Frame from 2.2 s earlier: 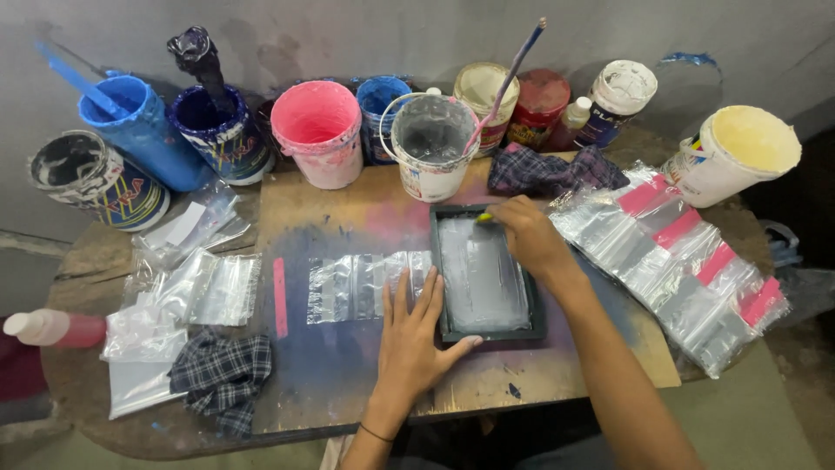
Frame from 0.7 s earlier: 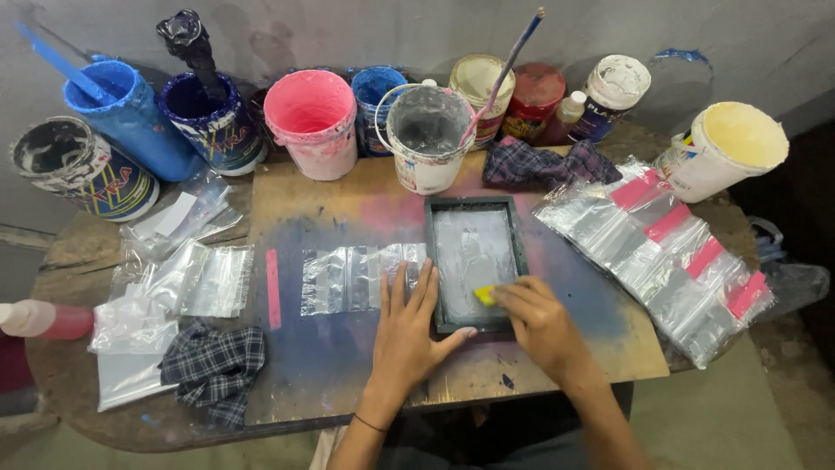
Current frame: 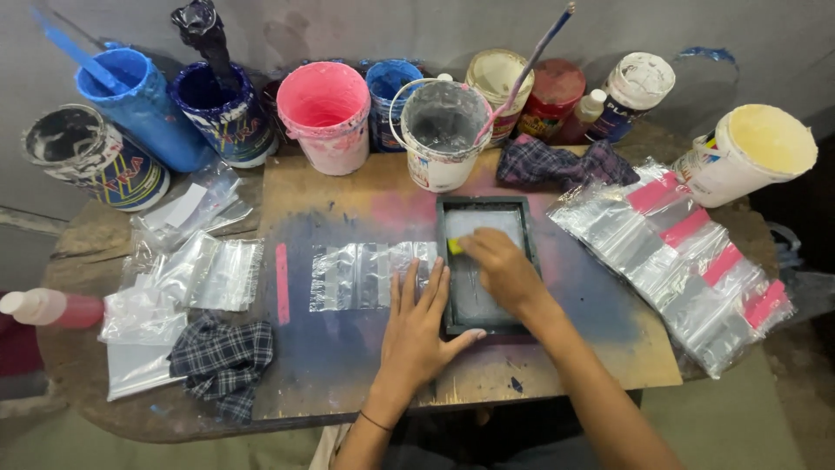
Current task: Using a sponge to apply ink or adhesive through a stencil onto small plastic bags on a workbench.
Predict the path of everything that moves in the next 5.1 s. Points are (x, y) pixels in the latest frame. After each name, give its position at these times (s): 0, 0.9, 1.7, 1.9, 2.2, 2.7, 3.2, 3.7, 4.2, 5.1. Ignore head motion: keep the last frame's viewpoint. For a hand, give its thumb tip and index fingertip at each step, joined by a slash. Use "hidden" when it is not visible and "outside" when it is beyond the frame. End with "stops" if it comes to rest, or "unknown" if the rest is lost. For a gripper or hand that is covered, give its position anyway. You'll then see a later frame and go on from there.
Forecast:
small yellow squeegee: (455, 245) (477, 250) (480, 218) (489, 253) (495, 305) (490, 240) (497, 299) (470, 224) (485, 309) (490, 291)
right hand: (494, 262)/(461, 243) (501, 268)/(482, 248) (511, 224)/(485, 213) (520, 263)/(493, 251) (521, 322)/(501, 301) (498, 245)/(498, 234) (513, 311)/(500, 300) (499, 231)/(475, 222) (517, 312)/(491, 305) (518, 300)/(497, 286)

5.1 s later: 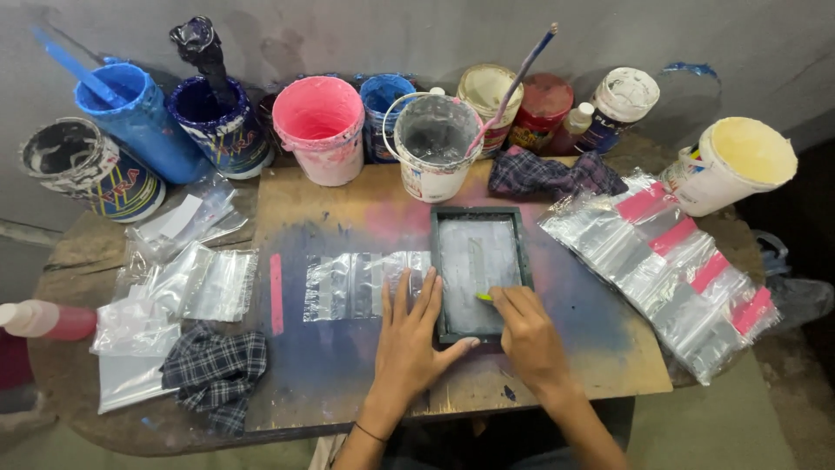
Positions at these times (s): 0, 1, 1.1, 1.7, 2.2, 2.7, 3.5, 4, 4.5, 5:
small yellow squeegee: (484, 298) (476, 303) (479, 307) (474, 258) (481, 315) (471, 221) (486, 267) (486, 263) (480, 254) (480, 299)
right hand: (511, 306)/(490, 293) (507, 307)/(481, 296) (504, 311)/(483, 298) (502, 274)/(480, 257) (515, 322)/(491, 312) (491, 224)/(475, 212) (520, 277)/(493, 259) (515, 270)/(492, 257) (500, 259)/(476, 254) (503, 314)/(482, 299)

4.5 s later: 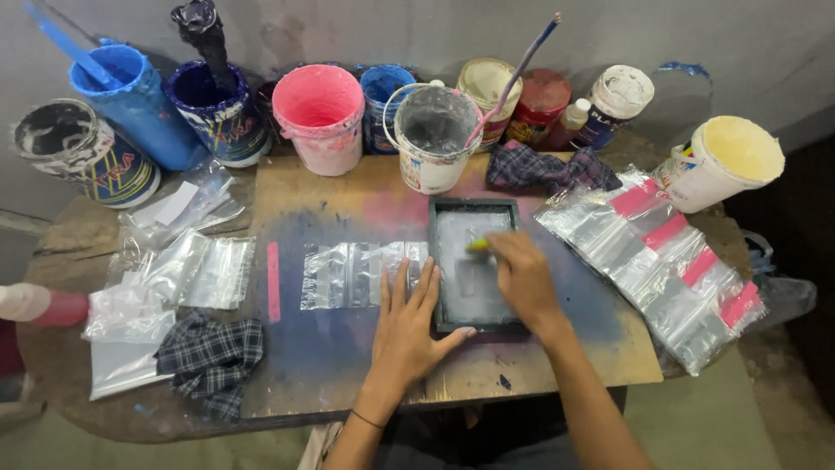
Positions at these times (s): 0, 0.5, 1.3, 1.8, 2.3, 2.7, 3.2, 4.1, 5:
small yellow squeegee: (478, 245) (477, 290) (479, 218) stops
left hand: (472, 331)/(437, 265) (472, 332)/(435, 267) (477, 337)/(439, 268) (407, 275)/(409, 248) (403, 268)/(405, 243) stops
right hand: (498, 251)/(474, 246) (499, 306)/(479, 291) (496, 215)/(482, 193) (509, 230)/(517, 218) (508, 235)/(518, 216) stops

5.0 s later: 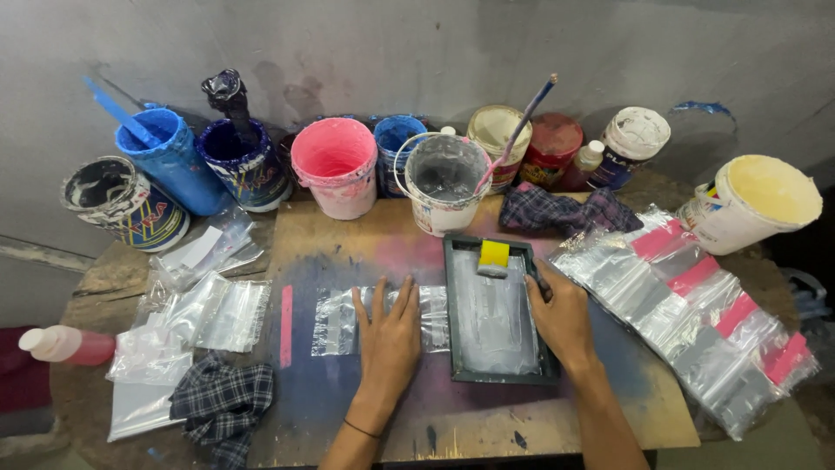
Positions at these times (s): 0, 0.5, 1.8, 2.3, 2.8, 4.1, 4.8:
small yellow squeegee: (493, 257) (493, 257) (503, 252) (484, 281) (396, 400) (390, 410) (390, 410)
dark-framed printing screen: (500, 311) (500, 308) (506, 304) (503, 344) (454, 420) stops
left hand: (414, 313)/(415, 284) (413, 311)/(416, 288) (414, 311)/(415, 288) (408, 305)/(411, 277) (332, 295)/(334, 277) (319, 302)/(312, 294) (317, 299)/(315, 296)
right hand: (527, 281)/(537, 257) (529, 275)/(537, 258) (535, 280)/(541, 260) (522, 291)/(528, 265) (432, 359)/(413, 346) (496, 280)/(497, 272) (498, 276)/(496, 260)

